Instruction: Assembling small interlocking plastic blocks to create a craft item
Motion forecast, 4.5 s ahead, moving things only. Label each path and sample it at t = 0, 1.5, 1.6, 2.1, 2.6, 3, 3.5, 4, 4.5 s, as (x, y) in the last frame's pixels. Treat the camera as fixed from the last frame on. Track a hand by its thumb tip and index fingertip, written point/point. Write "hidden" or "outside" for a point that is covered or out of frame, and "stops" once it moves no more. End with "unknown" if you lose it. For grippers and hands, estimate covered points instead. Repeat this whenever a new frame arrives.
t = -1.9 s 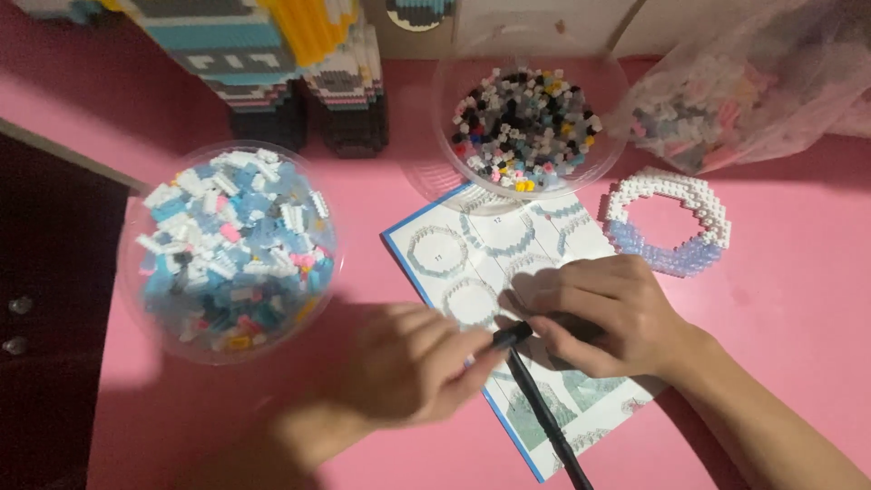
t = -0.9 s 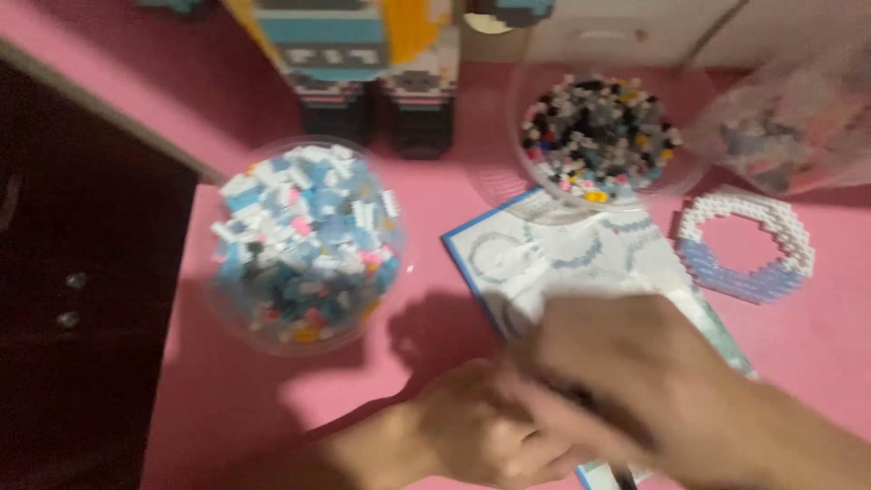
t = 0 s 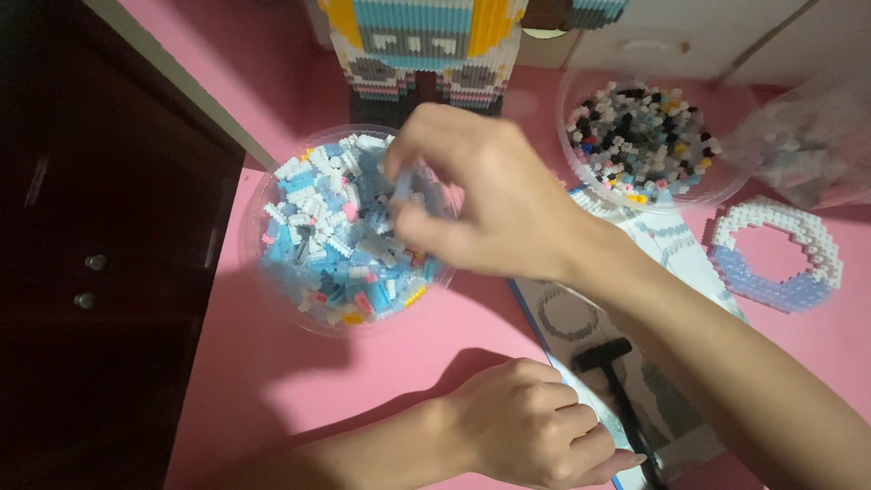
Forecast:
translucent light blue block strip: (403, 188) hidden hidden hidden hidden hidden hidden hidden (663, 267)
left hand: (642, 451)/(568, 446) (617, 284)/(630, 275) (613, 273)/(627, 273) (580, 228)/(569, 282) (573, 235)/(584, 243) (580, 239)/(592, 258) (572, 237)/(587, 243) (580, 242)/(596, 257) (607, 240)/(616, 256)
right hand: (404, 208)/(398, 182) (618, 294)/(599, 279) (617, 285)/(601, 268) (688, 289)/(632, 230) (662, 272)/(647, 223) (669, 281)/(669, 233) (665, 278)/(645, 266) (646, 280)/(626, 243) (662, 281)/(656, 266)

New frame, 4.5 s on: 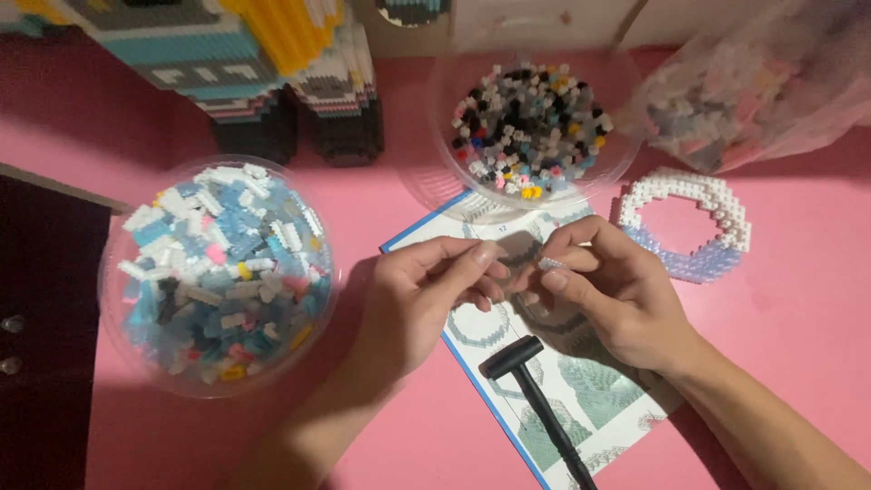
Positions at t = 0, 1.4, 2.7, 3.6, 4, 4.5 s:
translucent light blue block strip: (551, 264) (504, 279) (501, 279) stops
left hand: (484, 248)/(503, 260) (486, 264)/(505, 278) (488, 265)/(503, 286) (490, 265)/(502, 294) stops
right hand: (551, 279)/(546, 263) (520, 284)/(509, 264) (519, 285)/(508, 266) (518, 285)/(507, 270) (516, 282)/(507, 273) (512, 281)/(504, 273)

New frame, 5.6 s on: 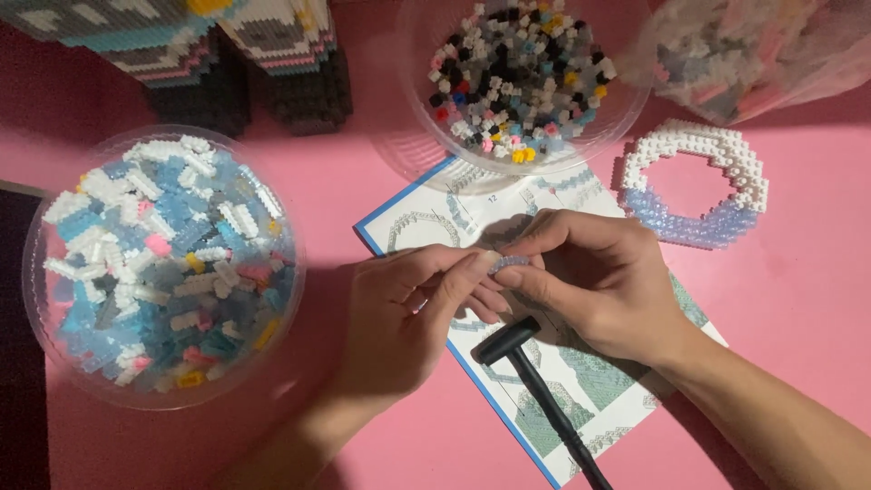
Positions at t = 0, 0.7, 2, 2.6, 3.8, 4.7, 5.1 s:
translucent light blue block strip: (510, 263) (513, 277) (506, 285) (497, 257) (497, 247) (502, 248) (505, 247)
left hand: (484, 259)/(500, 278) (501, 285)/(512, 274) (507, 294)/(509, 279) (489, 266)/(494, 259) (455, 237)/(477, 222) (459, 245)/(475, 231) (464, 249)/(476, 230)
right hand: (504, 274)/(513, 270) (529, 287)/(522, 260) (531, 291)/(539, 285) (520, 274)/(522, 254) (509, 271)/(513, 246) (505, 262)/(510, 243) (509, 260)/(514, 242)

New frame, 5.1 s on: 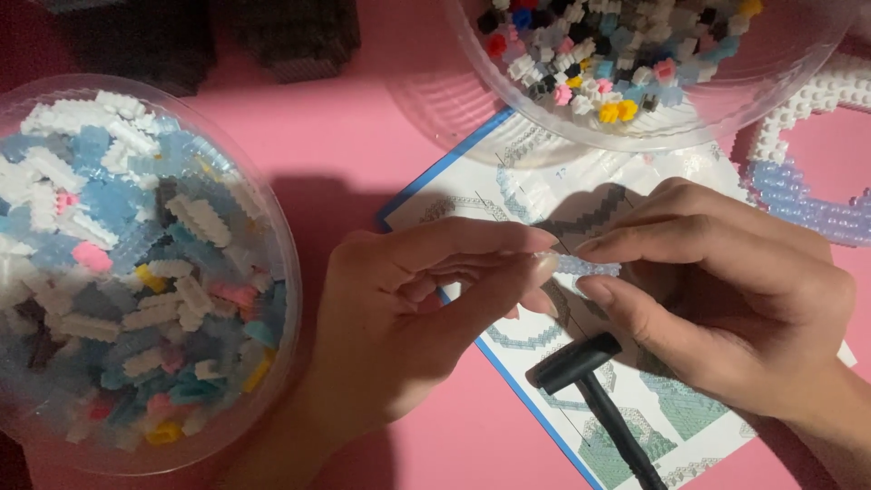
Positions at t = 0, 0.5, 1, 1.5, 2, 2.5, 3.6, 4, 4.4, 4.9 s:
translucent light blue block strip: (585, 267) (578, 265) (569, 285) (556, 278) (571, 270) (595, 331) (610, 283) (640, 269) (610, 272) (611, 298)
left hand: (528, 274)/(545, 242) (541, 289)/(548, 244) (560, 298)/(569, 270) (547, 289)/(553, 267) (527, 274)/(554, 240) (576, 320)/(611, 291) (555, 286)/(565, 239) (570, 300)/(575, 261) (570, 313)/(582, 265) (583, 327)/(574, 293)
right hand: (586, 279)/(594, 254) (588, 287)/(599, 256) (613, 340)/(630, 283) (567, 43)/(573, 27) (615, 134)/(617, 113) (614, 368)/(619, 332) (642, 323)/(642, 268) (650, 277)/(616, 264) (645, 275)/(602, 278) (638, 302)/(611, 285)

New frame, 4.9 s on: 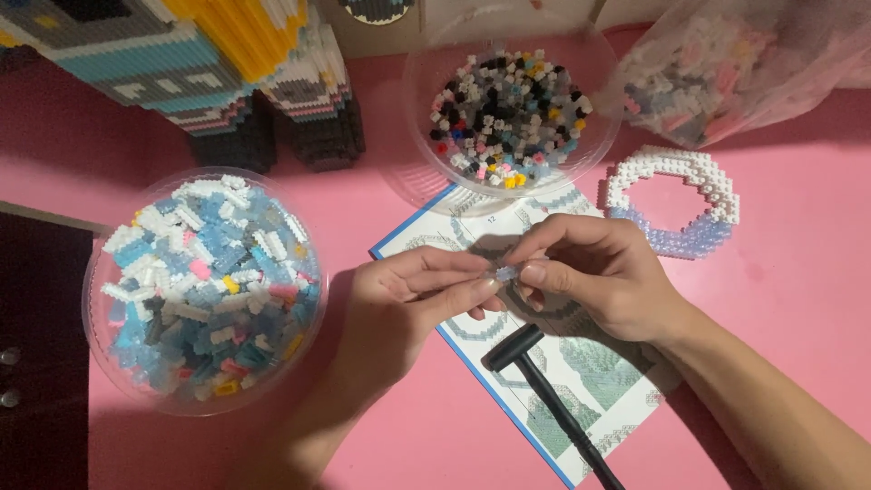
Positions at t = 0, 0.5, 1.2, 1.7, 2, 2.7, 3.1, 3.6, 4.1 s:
left hand: (489, 283)/(490, 274) (488, 279)/(492, 269) (490, 283)/(495, 269) (470, 262)/(489, 257) (473, 272)/(491, 260) (480, 280)/(497, 267) (482, 283)/(497, 270) (477, 281)/(498, 270) (476, 279)/(496, 269)
right hand: (524, 274)/(512, 268) (522, 277)/(508, 271) (513, 278)/(508, 276) (509, 273)/(508, 277) (510, 273)/(512, 281) (517, 280)/(512, 281) (515, 285)/(510, 285) (513, 285)/(508, 286) (508, 283)/(506, 287)

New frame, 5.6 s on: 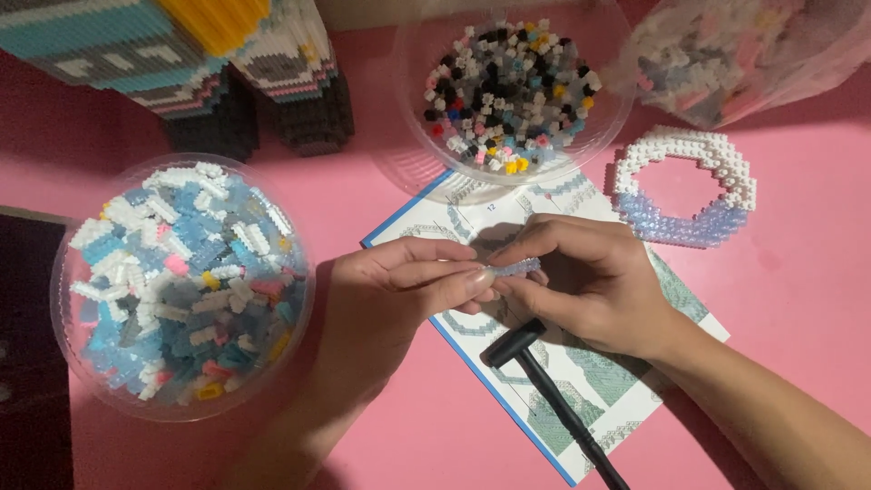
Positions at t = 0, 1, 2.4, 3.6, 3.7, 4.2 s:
translucent light blue block strip: (514, 268) (517, 274) (528, 267) (500, 280) (499, 279) (492, 279)
right hand: (502, 283)/(497, 266) (502, 284)/(500, 268) (521, 282)/(511, 265) (507, 289)/(502, 269) stops

